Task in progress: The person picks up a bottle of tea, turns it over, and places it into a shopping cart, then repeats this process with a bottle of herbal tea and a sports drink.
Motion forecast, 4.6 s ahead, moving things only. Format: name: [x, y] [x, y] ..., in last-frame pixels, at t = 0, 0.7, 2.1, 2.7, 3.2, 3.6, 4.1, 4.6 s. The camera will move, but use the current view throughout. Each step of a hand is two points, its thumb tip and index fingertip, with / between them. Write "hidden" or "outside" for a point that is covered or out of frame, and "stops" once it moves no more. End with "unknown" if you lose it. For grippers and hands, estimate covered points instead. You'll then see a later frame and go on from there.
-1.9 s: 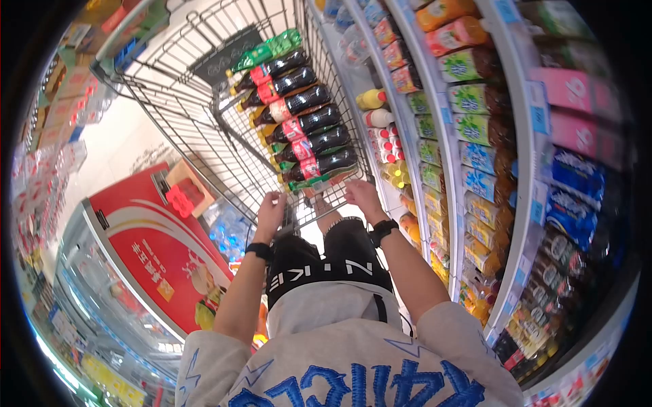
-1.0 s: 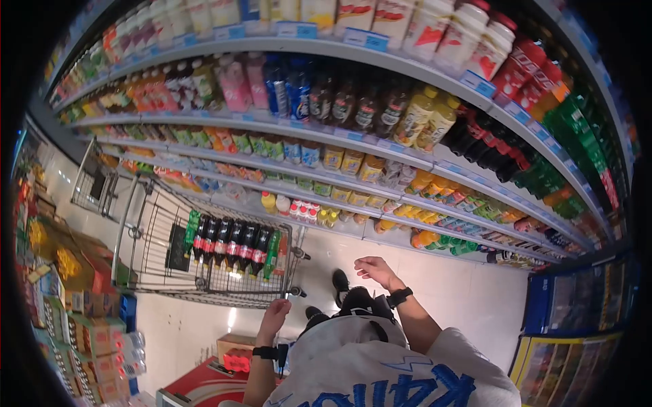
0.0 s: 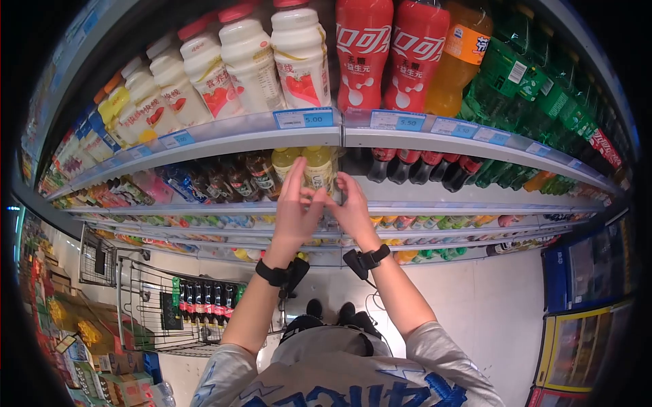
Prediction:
pale yellow drink bottle with yellow cap: [319, 171] [322, 192] [284, 240] [276, 235] [280, 242] [279, 234] [279, 239] [274, 239]
left hand: [322, 191]/[305, 161] [313, 213]/[298, 181] [254, 246]/[264, 231] [245, 241]/[255, 224] [244, 243]/[255, 225] [257, 250]/[259, 223] [259, 259]/[261, 230] [251, 241]/[263, 228]
right hand: [327, 196]/[341, 174] [314, 205]/[329, 176] [332, 260]/[309, 248] [315, 272]/[302, 245] [333, 255]/[298, 253] [309, 278]/[301, 245] [313, 266]/[292, 256] [285, 281]/[299, 246]

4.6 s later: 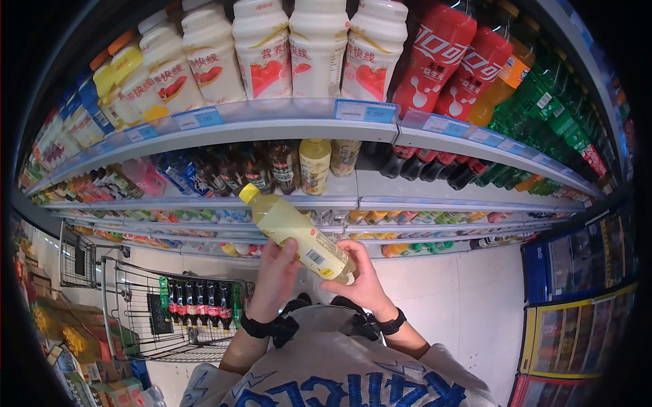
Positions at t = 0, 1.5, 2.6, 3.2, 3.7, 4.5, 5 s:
pale yellow drink bottle with yellow cap: [301, 236] [316, 257] [335, 267] [306, 300] [236, 343] [230, 340] [239, 313]
left hand: [289, 240]/[295, 226] [314, 285]/[310, 238] [313, 235]/[325, 225] [275, 281]/[280, 269] [195, 353]/[193, 338] [216, 363]/[221, 359] [233, 331]/[237, 329]
right hand: [326, 282]/[339, 244] [311, 293]/[311, 254] [353, 329]/[358, 261] [336, 336]/[318, 288] [267, 367]/[251, 338] [217, 322]/[223, 312] [224, 296]/[225, 285]

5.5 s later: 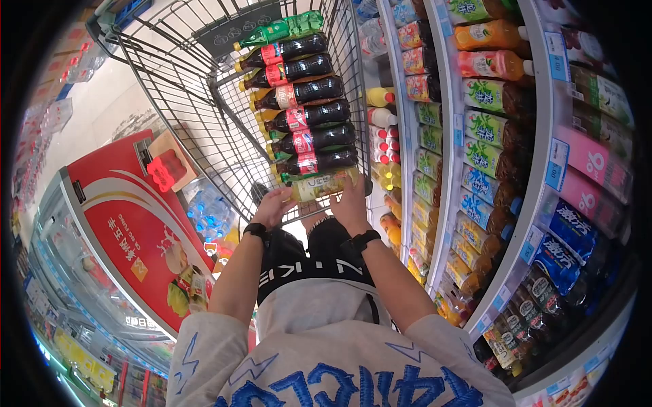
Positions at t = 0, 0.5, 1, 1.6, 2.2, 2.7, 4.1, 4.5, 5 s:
pale yellow drink bottle with yellow cap: [322, 186] [323, 187] [321, 187] [337, 180] stops
pale yellow drink bottle with yellow cap: [501, 348] [501, 348] [501, 348] [501, 348] [501, 348] [501, 348] [458, 372] [474, 371] [475, 366]
left hand: [288, 190]/[292, 189] [296, 188]/[292, 188] [290, 194]/[285, 190] [284, 223]/[283, 221] [385, 328]/[387, 317] [481, 378]/[495, 373] outside/[484, 406] outside/[495, 392] [488, 399]/[497, 378]
right hand: [334, 196]/[350, 175] [334, 198]/[349, 175] [336, 209]/[348, 185] [341, 263]/[349, 253] [395, 337]/[396, 326] [453, 365]/[458, 360] [460, 365]/[463, 355] [456, 385]/[465, 378] [456, 385]/[461, 386]

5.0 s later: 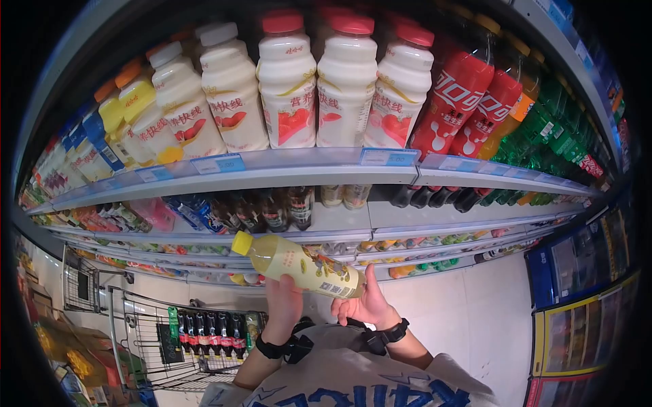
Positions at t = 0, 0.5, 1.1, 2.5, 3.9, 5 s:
pale yellow drink bottle with yellow cap: [302, 267] [304, 262] [314, 266] [307, 276] [338, 277] [351, 298]
left hand: [275, 270]/[281, 248] [280, 267]/[280, 248] [288, 277]/[291, 254] [287, 280]/[287, 261] [333, 293]/[329, 272] [324, 279]/[334, 274]
right hand: [370, 266]/[330, 279] [355, 299]/[333, 269] [371, 297]/[337, 281] [364, 275]/[329, 289] [339, 321]/[337, 281] [382, 311]/[367, 275]

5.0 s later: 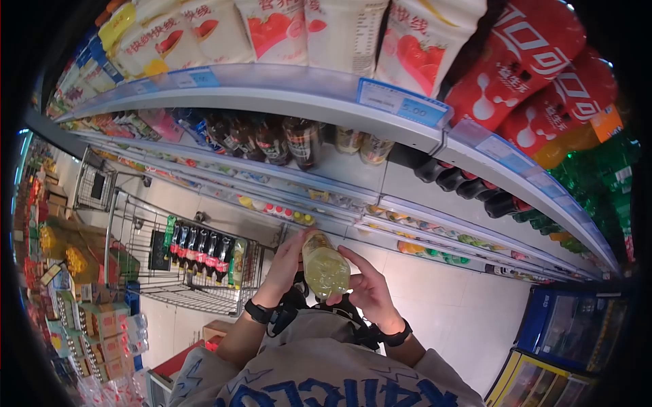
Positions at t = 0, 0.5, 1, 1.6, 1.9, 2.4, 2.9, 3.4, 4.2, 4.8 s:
pale yellow drink bottle with yellow cap: [324, 265] [256, 275] [179, 312] [152, 287] [152, 258] [158, 239] [160, 234] stops
left hand: [299, 233]/[317, 231] [225, 259]/[228, 246] [154, 310]/[155, 299] [142, 306]/[146, 304] [144, 276]/[148, 276] [150, 253]/[155, 252] [153, 250]/[159, 248] [155, 246]/[158, 254] [187, 280]/[191, 279] [247, 313]/[254, 308]
right hand: [343, 297]/[343, 248] [284, 292]/[270, 265] [200, 330]/[195, 308] [157, 273]/[157, 269] [151, 243]/[155, 244] [154, 229]/[162, 232] [155, 225]/[163, 228] [159, 220]/[167, 225] [185, 264]/[191, 272] [261, 279]/[258, 280]

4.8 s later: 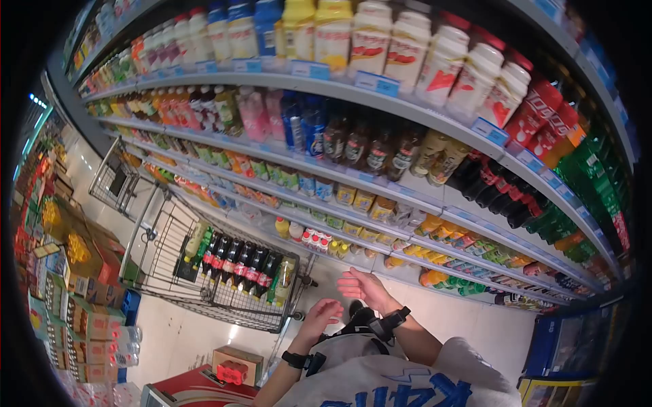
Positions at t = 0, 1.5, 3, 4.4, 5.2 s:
brown tea bottle with dark green cap: [403, 154] [405, 157] [398, 197] stops
left hand: [334, 305]/[337, 303] [414, 160]/[403, 129] [395, 190]/[393, 177] [387, 191]/[388, 180] [387, 192]/[388, 178]
right hand: [355, 269]/[344, 275] [399, 166]/[412, 155] [443, 224]/[424, 210] [446, 221]/[417, 213] [448, 224]/[420, 212]

